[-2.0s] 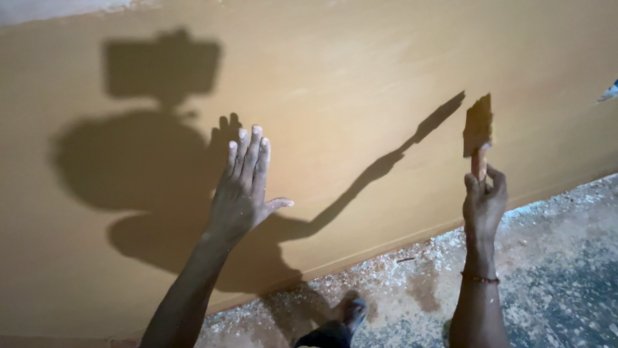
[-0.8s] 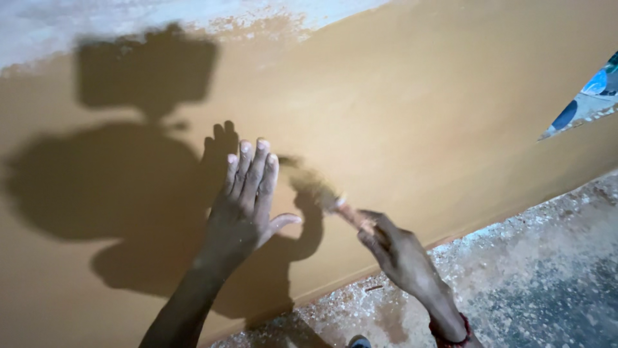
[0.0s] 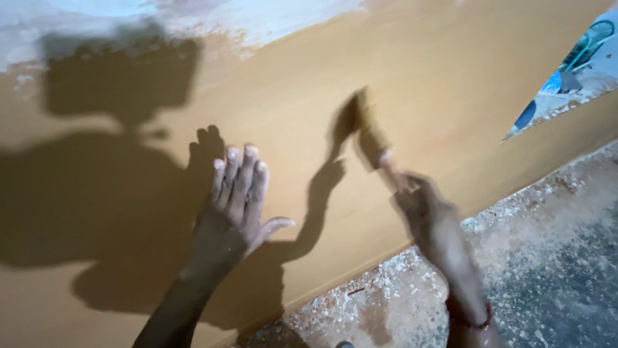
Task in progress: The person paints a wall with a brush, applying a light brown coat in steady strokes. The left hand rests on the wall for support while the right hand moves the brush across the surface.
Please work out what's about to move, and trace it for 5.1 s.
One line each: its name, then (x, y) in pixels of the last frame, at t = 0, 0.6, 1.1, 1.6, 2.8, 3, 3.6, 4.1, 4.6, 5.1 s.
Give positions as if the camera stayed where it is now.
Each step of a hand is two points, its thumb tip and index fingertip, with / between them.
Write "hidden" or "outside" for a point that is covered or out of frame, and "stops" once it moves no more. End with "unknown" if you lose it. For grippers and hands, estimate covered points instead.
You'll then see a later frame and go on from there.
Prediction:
wide paintbrush with wooden handle: (379, 152) (501, 113) (391, 181) (530, 126) (433, 176) (479, 140) (453, 139) outside (461, 152) (590, 100)
left hand: (291, 230)/(258, 162) (305, 215)/(287, 147) (338, 204)/(323, 138) (367, 190)/(356, 122) (426, 170)/(425, 104) (432, 171)/(432, 104) (445, 168)/(450, 100) (441, 172)/(441, 103) (459, 166)/(463, 98) (452, 171)/(459, 107)
right hand: (404, 197)/(411, 179) (499, 157)/(516, 149) (424, 212)/(425, 196) (516, 161)/(533, 157) (472, 195)/(465, 184) (506, 170)/(505, 160) (492, 165)/(488, 150) (605, 105)/(617, 105) (503, 171)/(496, 155) (581, 128)/(592, 123)

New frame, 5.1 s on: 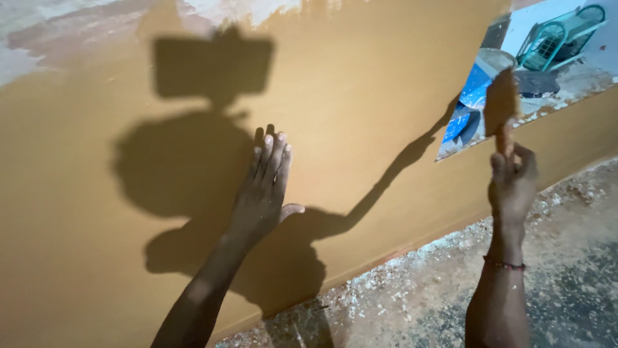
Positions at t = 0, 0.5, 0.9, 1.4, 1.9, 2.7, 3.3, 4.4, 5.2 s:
wide paintbrush with wooden handle: (503, 121) (380, 173) (462, 154) (417, 181) (406, 189) (453, 191) (391, 205) (414, 184) (391, 178)
left hand: (306, 215)/(287, 147) (319, 209)/(304, 142) (325, 211)/(312, 146) (341, 206)/(331, 141) (345, 211)/(336, 145) (327, 219)/(316, 160) (331, 220)/(319, 159) (295, 221)/(271, 161) (249, 208)/(202, 148)
right hand: (493, 155)/(508, 149) (409, 204)/(411, 188) (457, 186)/(468, 180) (433, 210)/(437, 200) (416, 220)/(419, 210) (446, 214)/(455, 208) (405, 239)/(409, 224) (417, 221)/(425, 204) (394, 217)/(402, 197)

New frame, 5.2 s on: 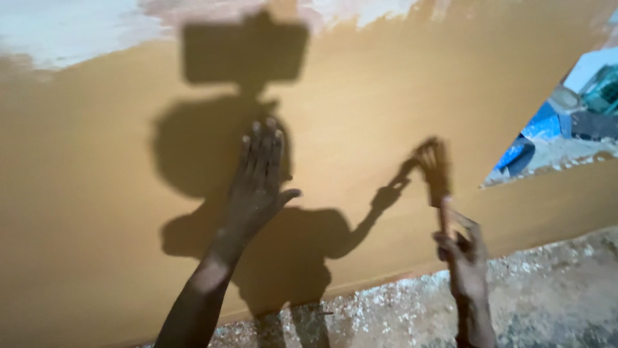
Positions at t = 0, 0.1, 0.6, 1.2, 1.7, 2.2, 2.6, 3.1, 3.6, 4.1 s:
wide paintbrush with wooden handle: (440, 195) (473, 192) (314, 215) (418, 175) (260, 170) (328, 125) (240, 136) (253, 118) (327, 122) (191, 170)
left hand: (302, 199)/(277, 133) (293, 188)/(261, 120) (269, 191)/(235, 123) (164, 162)/(110, 89) (120, 148)/(30, 68) (114, 146)/(28, 55) (117, 148)/(42, 53) (125, 152)/(55, 53) (128, 148)/(60, 52) (129, 146)/(65, 51)
right hand: (438, 234)/(449, 216) (456, 230)/(474, 216) (345, 250)/(342, 220) (403, 209)/(418, 192) (290, 213)/(298, 190) (328, 164)/(342, 143) (275, 180)/(283, 158) (270, 163)/(276, 144) (335, 168)/(351, 151) (230, 216)/(244, 187)

